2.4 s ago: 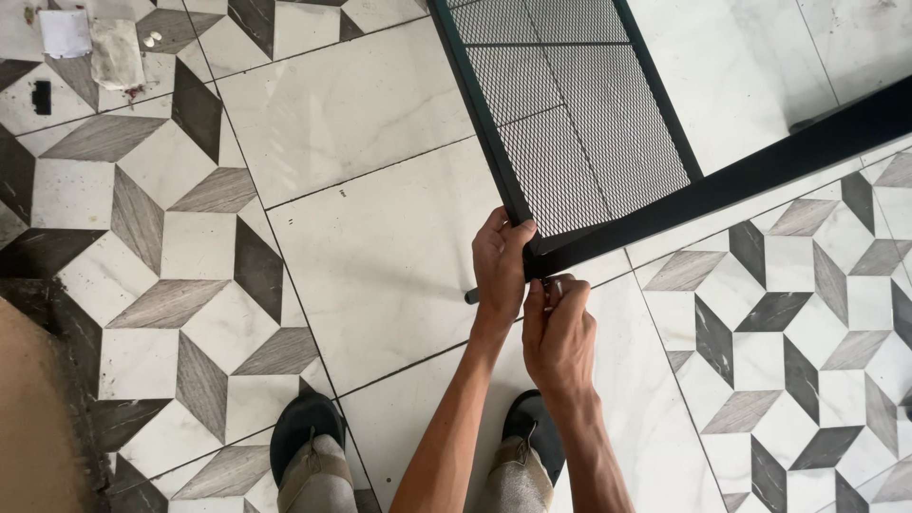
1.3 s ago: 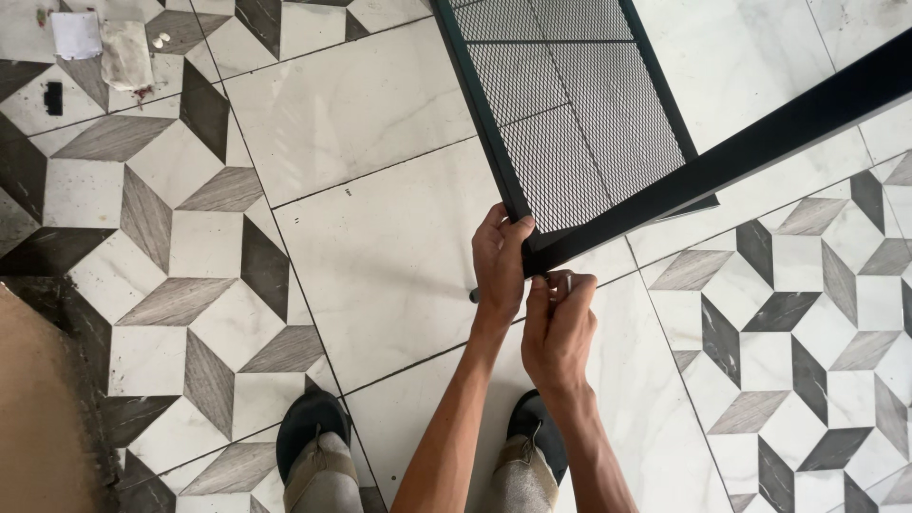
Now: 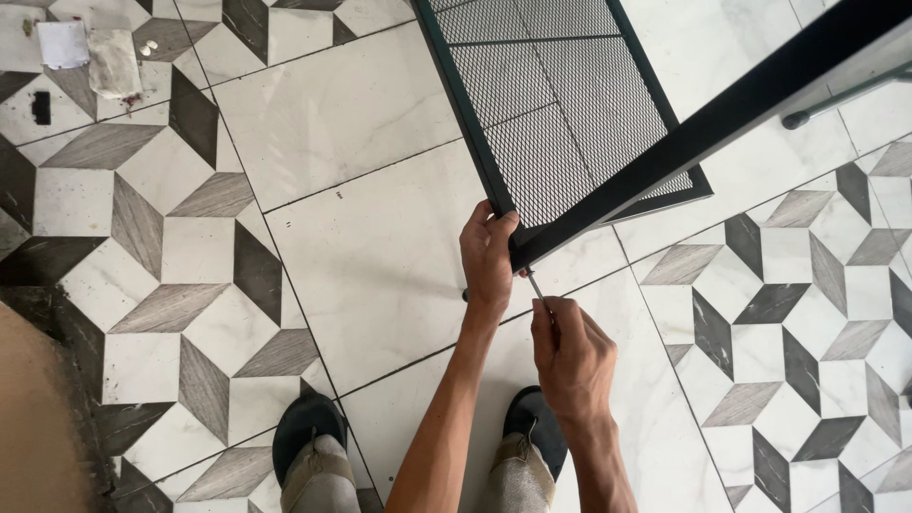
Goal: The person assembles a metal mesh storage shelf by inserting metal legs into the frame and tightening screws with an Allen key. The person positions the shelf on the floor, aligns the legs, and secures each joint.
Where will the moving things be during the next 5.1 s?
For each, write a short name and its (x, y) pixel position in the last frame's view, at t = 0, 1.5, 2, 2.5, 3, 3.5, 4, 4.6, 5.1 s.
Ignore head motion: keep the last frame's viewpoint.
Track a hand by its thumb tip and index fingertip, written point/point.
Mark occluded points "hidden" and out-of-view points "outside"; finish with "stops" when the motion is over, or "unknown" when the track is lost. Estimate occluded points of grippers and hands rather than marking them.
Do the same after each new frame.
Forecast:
long black metal leg: (677, 151) (653, 131) (649, 126) (706, 188) (708, 221) (707, 220) (710, 217) (711, 224) (709, 215)
silver Allen key: (539, 294) (532, 285) (528, 282) (534, 296) (544, 305) (541, 308) (523, 312) (548, 311) (541, 307)
left hand: (514, 214)/(520, 210) (514, 211)/(516, 208) (511, 214)/(513, 210) (520, 229)/(517, 225) (529, 234)/(525, 230) stops
right hand: (537, 303)/(545, 309) (537, 294)/(534, 310) (535, 287)/(519, 337) (538, 300)/(532, 347) (564, 305)/(562, 353) (560, 317)/(538, 346) (548, 306)/(541, 350) (558, 322)/(542, 348) (544, 319)/(543, 340)

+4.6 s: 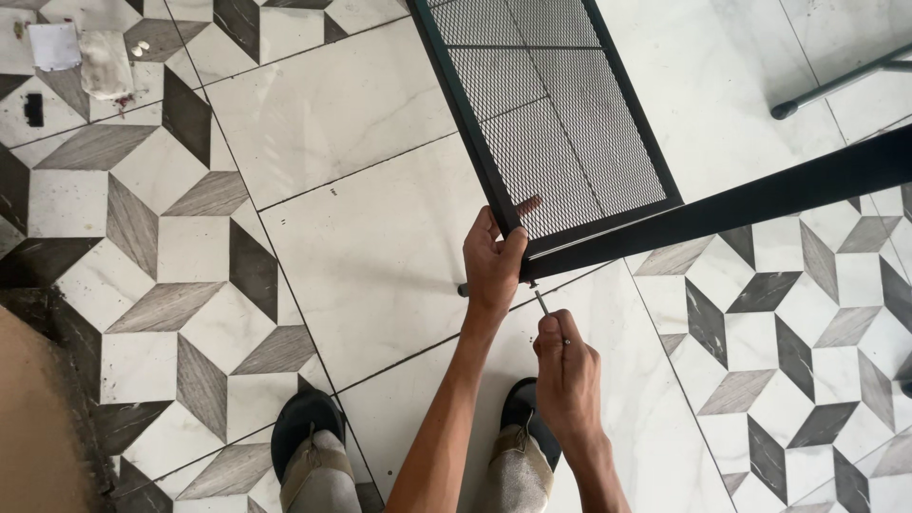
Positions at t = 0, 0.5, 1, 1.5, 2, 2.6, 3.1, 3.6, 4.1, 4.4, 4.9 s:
black metal mesh shelf: (546, 103) (544, 104) (546, 103) (546, 104) (538, 104) (538, 106) (538, 106) (544, 108) (542, 109) (545, 111) (539, 121)
long black metal leg: (705, 217) (703, 208) (703, 226) (705, 214) (698, 164) (705, 194) (696, 179) (700, 201) (703, 201) (705, 202) (684, 200)
silver Allen key: (544, 306) (537, 303) (547, 304) (543, 300) (529, 295) (539, 298) (532, 293) (541, 297) (538, 302) (516, 317) hidden
right hand: (555, 317)/(539, 344) (540, 315)/(540, 336) (553, 318)/(546, 336) (548, 316)/(543, 341) (543, 303)/(549, 336) (530, 304)/(549, 325) (551, 296)/(547, 344) (552, 306)/(540, 360) (556, 306)/(535, 331) (525, 317)/(524, 345) (497, 356)/(502, 356)

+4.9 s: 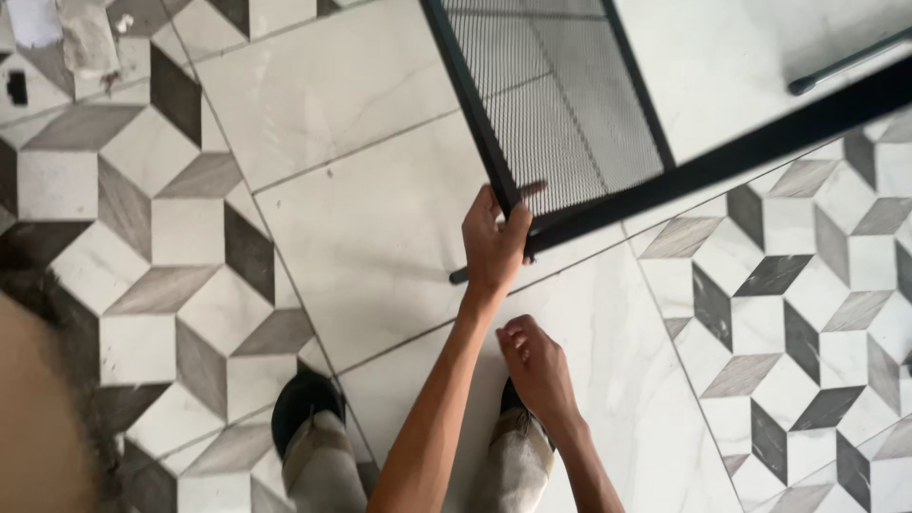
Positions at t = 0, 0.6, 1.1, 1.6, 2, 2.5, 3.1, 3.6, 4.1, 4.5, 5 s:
black metal mesh shelf: (550, 83) (538, 125) (541, 113) (542, 109) (546, 107) (550, 102) (550, 95) (550, 90) (551, 86) stops
long black metal leg: (705, 170) (564, 156) (600, 150) (605, 146) (612, 145) (603, 140) (625, 138) (630, 137) (625, 131) (637, 130) (654, 143)
silver Allen key: hidden hidden (533, 269) (504, 272) (516, 271) (507, 265) (509, 261) (497, 272) (486, 272) (512, 246) (518, 272)
left hand: (526, 202)/(523, 204) (484, 197)/(485, 192) (490, 205)/(492, 201) (491, 206)/(494, 199) (493, 207)/(495, 202) (492, 201)/(496, 198) (498, 204)/(498, 197) (500, 207)/(499, 194) (499, 209)/(495, 202) (500, 209)/(499, 198) (507, 213)/(503, 201)
right hand: (501, 332)/(506, 331) (425, 434)/(416, 423) (539, 292)/(528, 287) (508, 281)/(510, 275) (516, 274)/(520, 271) (506, 273)/(515, 272) (510, 266)/(508, 279) (526, 264)/(499, 269) (510, 266)/(505, 261) (503, 258)/(508, 270) (516, 284)/(512, 302)

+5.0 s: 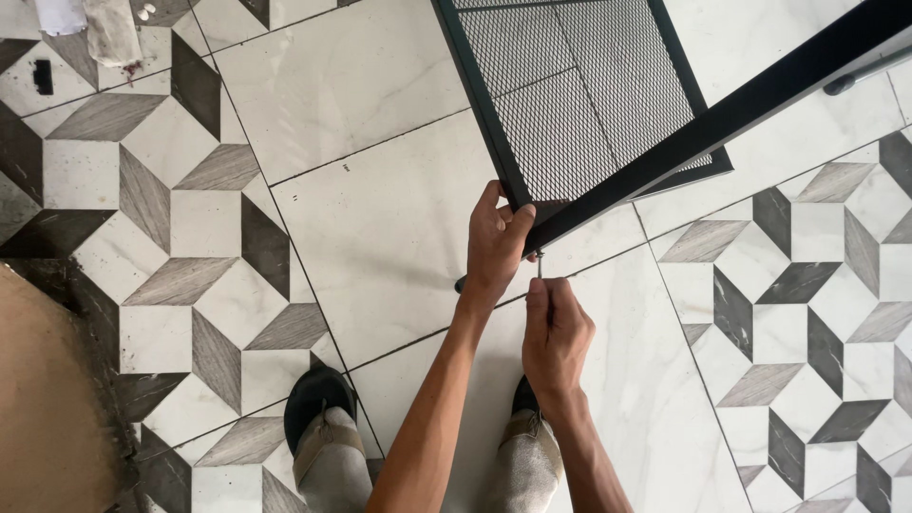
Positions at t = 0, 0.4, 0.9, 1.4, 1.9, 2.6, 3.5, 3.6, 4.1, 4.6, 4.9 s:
black metal mesh shelf: (579, 74) (582, 73) (576, 73) (569, 72) (570, 69) (559, 67) (562, 65) stops
long black metal leg: (691, 140) (691, 133) (683, 121) (697, 135) (704, 132) (713, 140) (698, 118) (699, 116) (718, 132) stops
right hand: (538, 281)/(533, 299) (540, 277)/(552, 304) (560, 267)/(552, 301) (548, 267)/(547, 321) (555, 268)/(550, 321) (562, 268)/(556, 321) (560, 277)/(541, 320) (562, 278)/(537, 320) (548, 286)/(515, 325) (566, 288)/(529, 312) (555, 284)/(534, 305)

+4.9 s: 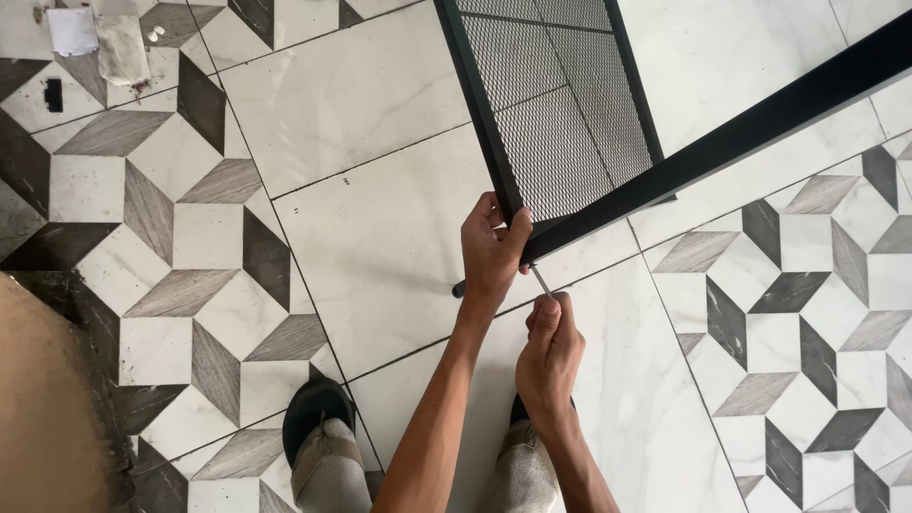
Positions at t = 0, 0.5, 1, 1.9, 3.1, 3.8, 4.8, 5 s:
long black metal leg: (698, 160) (687, 144) (676, 131) (707, 165) (697, 143) (701, 148) (680, 129) (696, 141)
right hand: (552, 299)/(532, 321) (537, 297)/(529, 341) (550, 289)/(524, 332) (552, 296)/(561, 348) (544, 286)/(544, 328) (529, 288)/(525, 328) (548, 275)/(545, 325) (556, 280)/(527, 319)

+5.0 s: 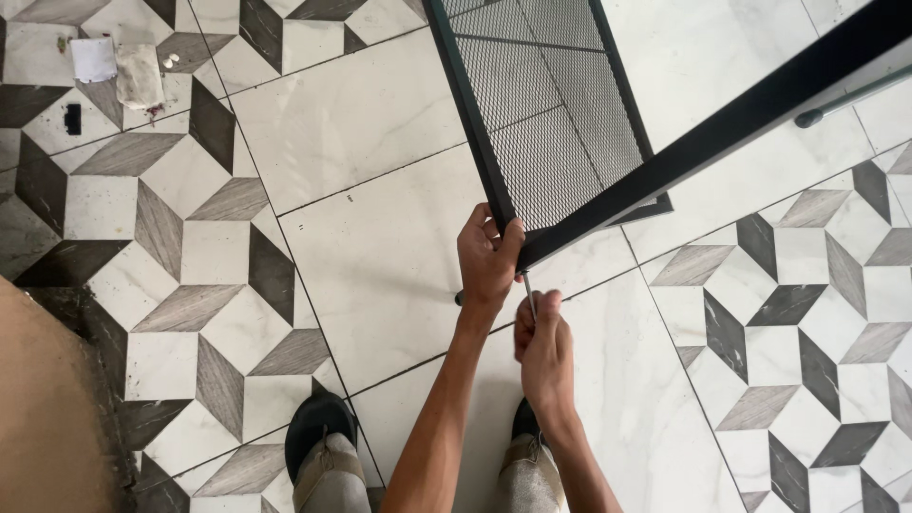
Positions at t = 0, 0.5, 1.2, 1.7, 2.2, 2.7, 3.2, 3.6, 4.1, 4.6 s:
long black metal leg: (687, 154) (684, 151) (692, 159) (694, 159) (700, 174) (694, 165) (691, 162) (681, 152) (669, 143) (670, 142)
silver Allen key: (530, 296) (531, 291) (531, 291) (532, 289) (536, 285) (528, 291) (523, 296) (507, 293) (525, 287) (521, 288)
right hand: (555, 289)/(528, 328) (557, 292)/(529, 343) (543, 302)/(534, 321) (549, 298)/(533, 338) (544, 299)/(536, 333) (547, 294)/(547, 339) (516, 314)/(523, 325) (510, 307)/(517, 328) (541, 300)/(536, 327) (525, 300)/(530, 324)

